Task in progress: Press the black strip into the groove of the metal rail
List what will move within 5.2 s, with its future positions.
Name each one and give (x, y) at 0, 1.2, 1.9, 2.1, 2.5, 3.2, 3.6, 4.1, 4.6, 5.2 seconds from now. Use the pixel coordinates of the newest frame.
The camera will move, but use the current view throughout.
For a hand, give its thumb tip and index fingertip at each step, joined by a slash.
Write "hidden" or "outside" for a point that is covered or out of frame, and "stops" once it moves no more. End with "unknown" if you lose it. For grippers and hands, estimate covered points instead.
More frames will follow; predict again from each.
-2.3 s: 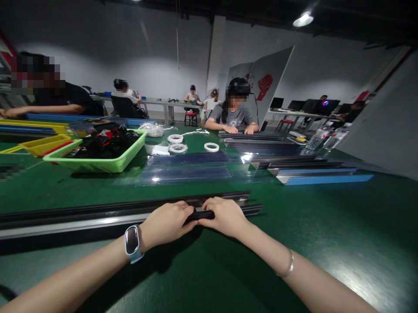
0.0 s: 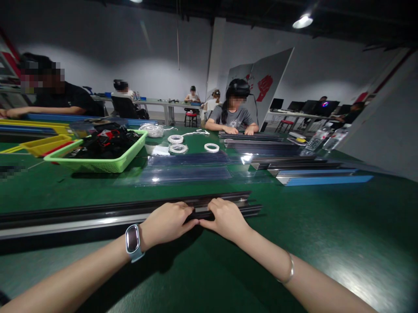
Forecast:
left hand: (197, 221)/(196, 213) (197, 221)/(196, 215) (196, 220)/(196, 215) (196, 220)/(194, 217) (193, 222)/(191, 220) (186, 222)/(185, 219) (197, 220)/(190, 220) (197, 219)/(189, 220) (197, 219)/(193, 216) (197, 220)/(196, 216)

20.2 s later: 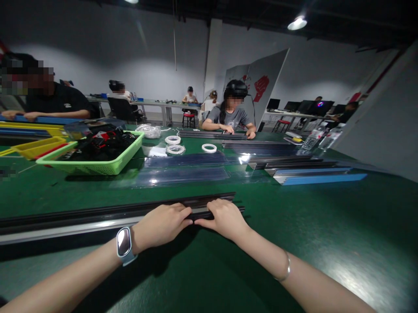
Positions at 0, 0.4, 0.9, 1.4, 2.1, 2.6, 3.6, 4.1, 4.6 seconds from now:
left hand: (192, 222)/(191, 218) (192, 222)/(191, 218) (192, 222)/(190, 219) (192, 222)/(191, 217) (191, 222)/(197, 209) (191, 222)/(196, 215) (184, 225)/(186, 223) stops

